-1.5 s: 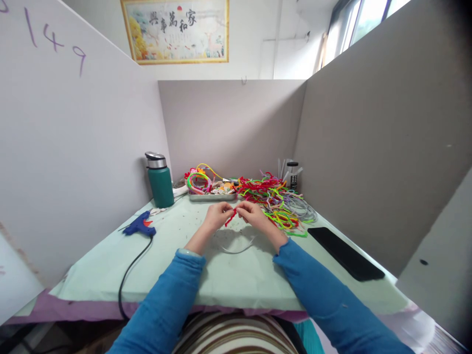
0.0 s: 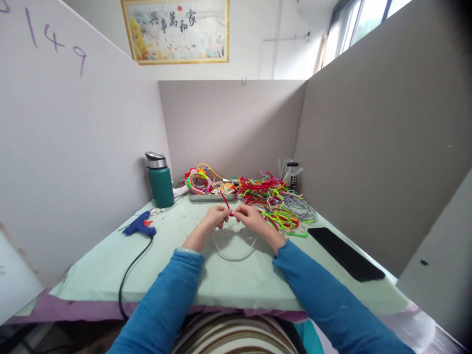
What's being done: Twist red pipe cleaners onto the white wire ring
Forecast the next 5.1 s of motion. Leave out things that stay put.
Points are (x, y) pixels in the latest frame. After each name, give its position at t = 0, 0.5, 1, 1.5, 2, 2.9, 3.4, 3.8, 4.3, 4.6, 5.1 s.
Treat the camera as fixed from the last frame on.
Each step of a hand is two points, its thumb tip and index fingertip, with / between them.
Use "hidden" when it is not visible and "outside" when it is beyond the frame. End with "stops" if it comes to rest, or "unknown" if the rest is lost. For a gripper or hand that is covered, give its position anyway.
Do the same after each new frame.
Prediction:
red pipe cleaner: (229, 206) (227, 206) (231, 204) (233, 211) (234, 213) (229, 223) (227, 223) (228, 224) (229, 221) (229, 222) (227, 225)
left hand: (233, 210)/(228, 217) (232, 211)/(229, 213) (233, 212)/(235, 210) (234, 212)/(236, 212) (233, 211)/(235, 214) (233, 213)/(233, 219) stops

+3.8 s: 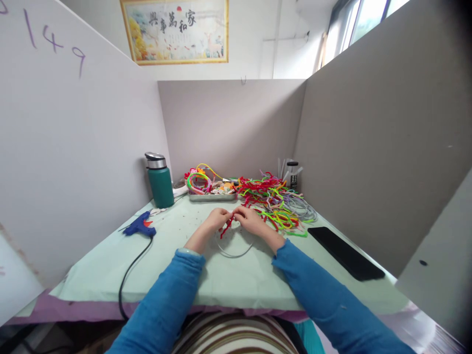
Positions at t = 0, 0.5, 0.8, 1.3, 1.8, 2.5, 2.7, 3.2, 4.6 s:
red pipe cleaner: (228, 224) (229, 221) (229, 222) (227, 225) (232, 212) (238, 215) (238, 216) (241, 218) (244, 219)
left hand: (235, 214)/(230, 221) (236, 211)/(230, 219) (235, 212)/(229, 218) (232, 214)/(230, 220) (234, 215)/(233, 221) (239, 219)/(234, 223) (239, 218)/(234, 222) (238, 217)/(235, 222) (239, 215)/(238, 213)

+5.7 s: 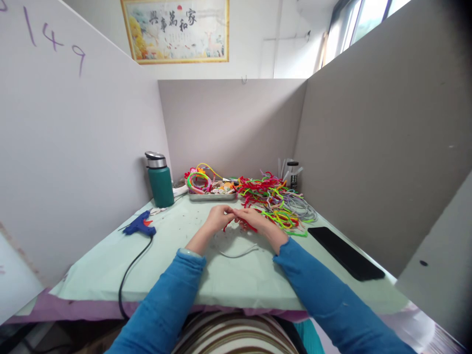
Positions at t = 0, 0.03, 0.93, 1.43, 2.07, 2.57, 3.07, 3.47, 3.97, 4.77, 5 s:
red pipe cleaner: (242, 221) (242, 221) (232, 223) (232, 223) (228, 218) (228, 223) (232, 215) (235, 208) (241, 219) (246, 221) (246, 221)

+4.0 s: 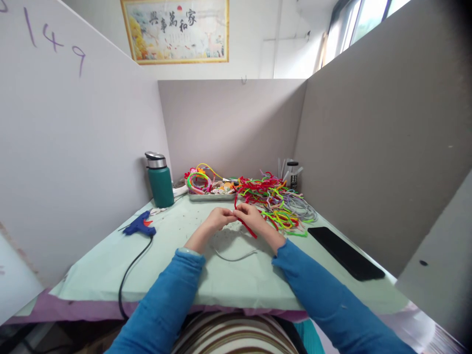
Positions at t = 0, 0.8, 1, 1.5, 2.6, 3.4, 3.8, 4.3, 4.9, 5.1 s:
red pipe cleaner: (240, 219) (246, 220) (246, 220) (246, 221) (242, 220) (231, 221) (230, 220) (230, 225) (232, 219) (233, 215)
left hand: (240, 217)/(235, 221) (240, 214)/(238, 216) (240, 214)/(238, 212) (239, 214)/(239, 213) (235, 213)/(235, 217) (238, 211)/(233, 220) (235, 214)/(229, 220) stops

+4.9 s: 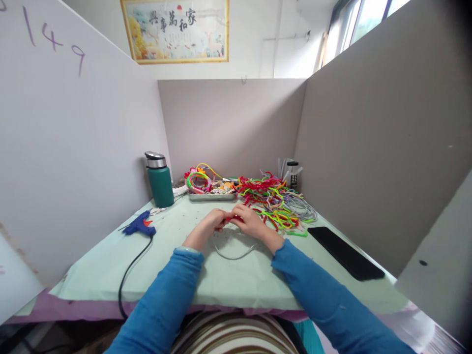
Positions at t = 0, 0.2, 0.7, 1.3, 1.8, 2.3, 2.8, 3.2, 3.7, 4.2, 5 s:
right hand: (231, 219)/(230, 219) (231, 217)/(232, 219) (235, 213)/(237, 217) (234, 210)/(236, 217) (232, 213)/(236, 219) (232, 215)/(234, 218) (232, 215)/(235, 218) (234, 213)/(237, 216) stops

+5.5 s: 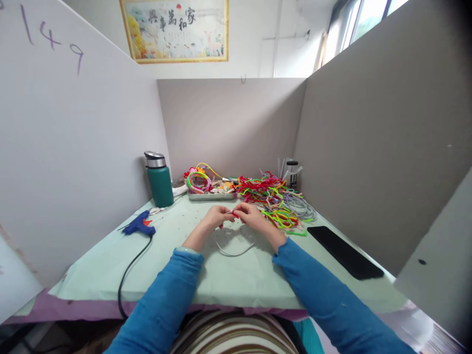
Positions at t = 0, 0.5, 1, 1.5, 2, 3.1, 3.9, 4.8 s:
red pipe cleaner: (235, 213) (236, 210) (236, 210) (242, 218) (243, 219) (245, 220) (242, 219) (239, 219)

